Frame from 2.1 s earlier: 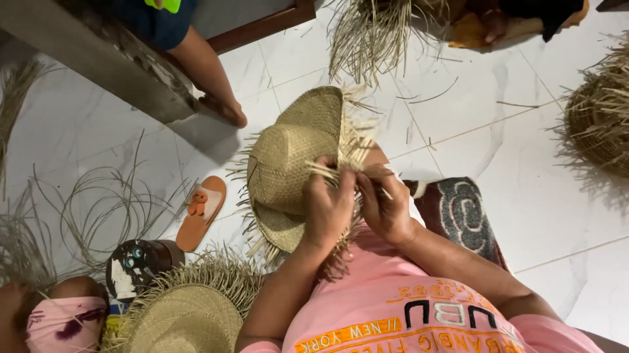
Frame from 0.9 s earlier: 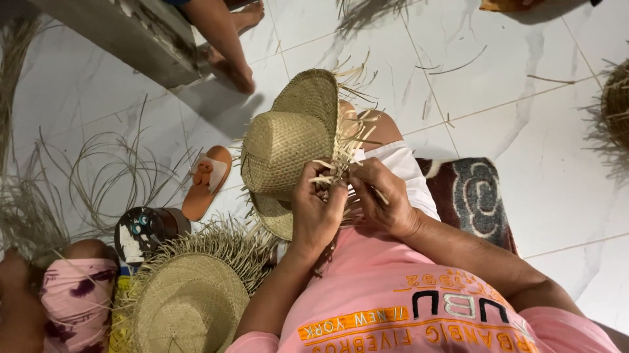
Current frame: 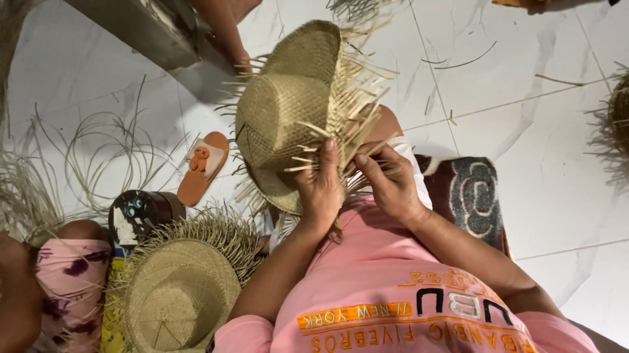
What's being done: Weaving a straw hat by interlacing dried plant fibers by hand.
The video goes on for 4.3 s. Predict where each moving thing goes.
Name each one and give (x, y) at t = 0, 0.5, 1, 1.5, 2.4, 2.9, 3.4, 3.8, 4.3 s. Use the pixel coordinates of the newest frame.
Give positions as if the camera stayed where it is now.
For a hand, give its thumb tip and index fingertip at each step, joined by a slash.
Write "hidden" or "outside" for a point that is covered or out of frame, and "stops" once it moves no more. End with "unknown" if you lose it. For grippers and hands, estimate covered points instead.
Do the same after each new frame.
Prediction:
woven straw hat with fringed brim: (297, 120) (289, 121) (292, 125) (302, 127) (301, 111) (301, 119) (405, 62) (388, 97) (378, 92)
left hand: (336, 150)/(341, 146) (340, 151)/(344, 151) (349, 157)/(353, 160) (352, 152)/(358, 159) (346, 153)/(350, 156) (352, 158)/(358, 160) (400, 202)/(410, 203) (389, 175)/(386, 176) (364, 163)/(370, 179)
right hand: (357, 160)/(355, 160) (354, 177)/(354, 176) (358, 179)/(358, 167) (371, 150)/(370, 146) (362, 180)/(358, 173) (363, 176)/(361, 163) (421, 188)/(417, 178) (407, 162)/(409, 155) (402, 186)/(402, 183)

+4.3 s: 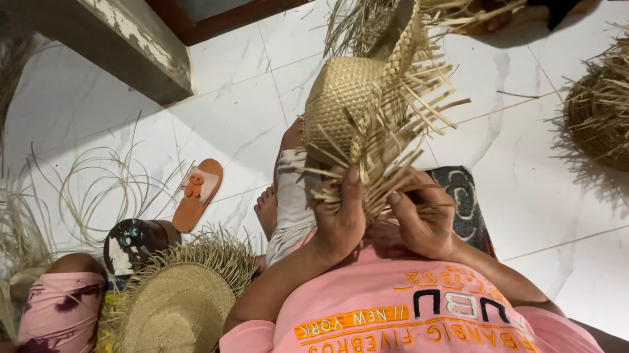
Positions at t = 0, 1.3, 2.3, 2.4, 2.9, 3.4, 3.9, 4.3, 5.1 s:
woven straw hat with fringed brim: (366, 108) (378, 127) (375, 125) (376, 125) (374, 126) (346, 106) (383, 121) (385, 126) (318, 119)
left hand: (357, 174)/(364, 190) (370, 183)/(379, 198) (368, 181)/(379, 189) (368, 182)/(377, 190) (369, 182)/(378, 197) (362, 204)/(354, 188) (369, 180)/(378, 182) (374, 183)/(379, 178) (388, 227)/(378, 233)
right hand: (395, 195)/(395, 193) (391, 200)/(391, 193) (389, 209)/(381, 201) (391, 202)/(386, 196) (398, 182)/(395, 185) (395, 231)/(385, 218) (385, 211)/(382, 203) (393, 196)/(391, 194) (394, 194)/(391, 202)

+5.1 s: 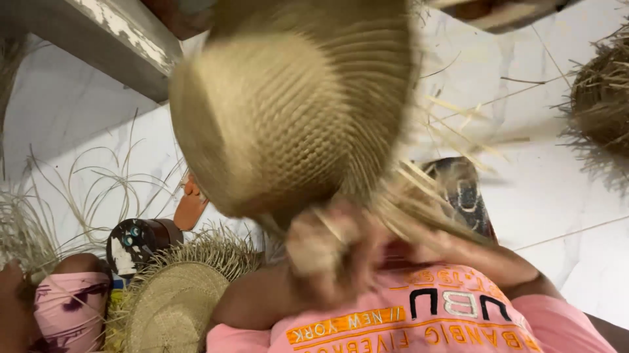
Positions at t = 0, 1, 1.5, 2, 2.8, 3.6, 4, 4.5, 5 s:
woven straw hat with fringed brim: (300, 113) (305, 130) (302, 132) (300, 136) (302, 135) (301, 134) (305, 132) (301, 134) (302, 127)
left hand: (376, 222)/(366, 229) (355, 183)/(357, 181) (355, 185)/(353, 177) (351, 180)/(365, 186) (361, 186)/(363, 178) (358, 179)/(370, 182) (371, 184)/(374, 194) (363, 173)/(354, 165) (356, 174)/(361, 189)
right hand: (383, 187)/(380, 196) (373, 198)/(370, 189) (385, 170)/(382, 170) (371, 195)/(372, 185) (391, 167)/(387, 166) (371, 185)/(371, 181) (388, 171)/(382, 173) (378, 189)/(375, 186) (377, 186)/(372, 185)

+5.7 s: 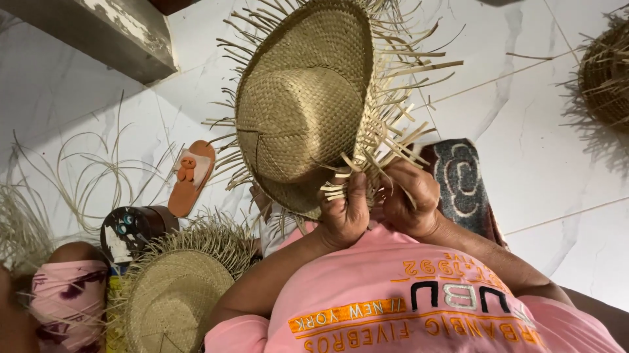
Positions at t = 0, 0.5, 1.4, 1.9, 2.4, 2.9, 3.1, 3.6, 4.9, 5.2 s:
woven straw hat with fringed brim: (308, 112) (299, 114) (298, 115) (297, 116) (306, 122) (290, 120) (291, 120) (295, 120) (294, 126) (286, 128)
left hand: (366, 177)/(363, 173) (356, 167)/(363, 177) (353, 166)/(359, 182) (365, 173)/(369, 182) (352, 153)/(342, 166) (338, 153)/(341, 165) (340, 150)/(343, 163) (352, 164)/(356, 172) (355, 166)/(358, 176) (351, 164)/(353, 171)
right hand: (386, 179)/(383, 176) (385, 177)/(374, 176) (370, 185)/(368, 180) (387, 165)/(382, 165) (365, 181)/(365, 184) (364, 177)/(358, 175) (358, 186)/(356, 177) (375, 169)/(375, 169) (374, 174)/(373, 173) (378, 158)/(371, 164)

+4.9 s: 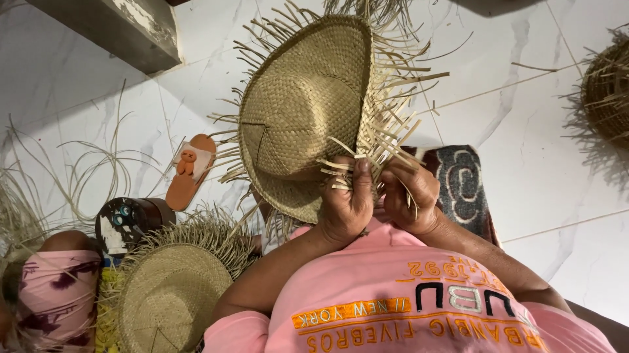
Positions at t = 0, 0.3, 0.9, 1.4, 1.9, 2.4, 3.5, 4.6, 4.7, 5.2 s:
woven straw hat with fringed brim: (308, 120) (299, 121) (302, 122) (307, 118) (301, 121) (310, 119) (287, 129) (352, 114) (342, 105) (369, 89)
left hand: (368, 163)/(370, 173) (364, 160)/(365, 168) (361, 158)/(365, 170) (369, 166)/(371, 172) (364, 161)/(367, 170) (371, 165)/(374, 174) (340, 163)/(344, 162) (385, 125)/(389, 134) (394, 137)/(396, 143) (441, 145)/(448, 157)
right hand: (385, 172)/(384, 171) (391, 156)/(383, 162) (371, 180)/(372, 171) (385, 165)/(387, 164) (385, 170)/(382, 164) (385, 170)/(388, 166) (354, 173)/(358, 157) (403, 134)/(412, 134) (412, 142)/(415, 137) (442, 165)/(440, 169)

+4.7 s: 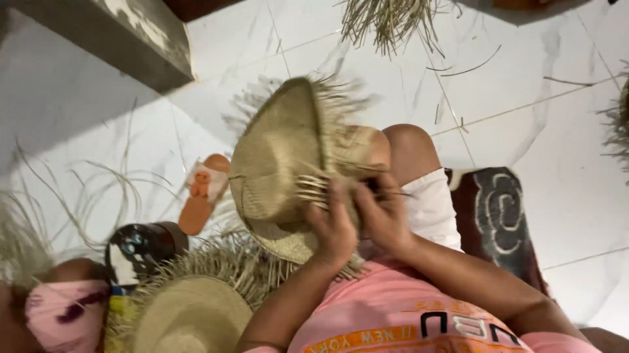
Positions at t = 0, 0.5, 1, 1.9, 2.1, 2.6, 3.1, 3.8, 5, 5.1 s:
woven straw hat with fringed brim: (285, 171) (299, 161) (283, 166) (285, 146) (273, 149) (277, 154) (277, 153) (273, 161) stops
left hand: (334, 188)/(341, 187) (365, 202)/(375, 206) (337, 195)/(341, 190) (323, 163)/(328, 164) (324, 168)/(331, 176) (333, 172)/(333, 174) (338, 180)/(314, 173) (311, 172)/(322, 182) (338, 176)/(336, 170) (344, 177)/(333, 164)
right hand: (352, 185)/(354, 179) (379, 203)/(379, 206) (361, 206)/(352, 186) (336, 180)/(337, 169) (339, 175)/(341, 168) (349, 167)/(351, 167) (341, 178)/(341, 171) (333, 179)/(335, 180) (343, 165)/(350, 160) (342, 168)/(352, 158)

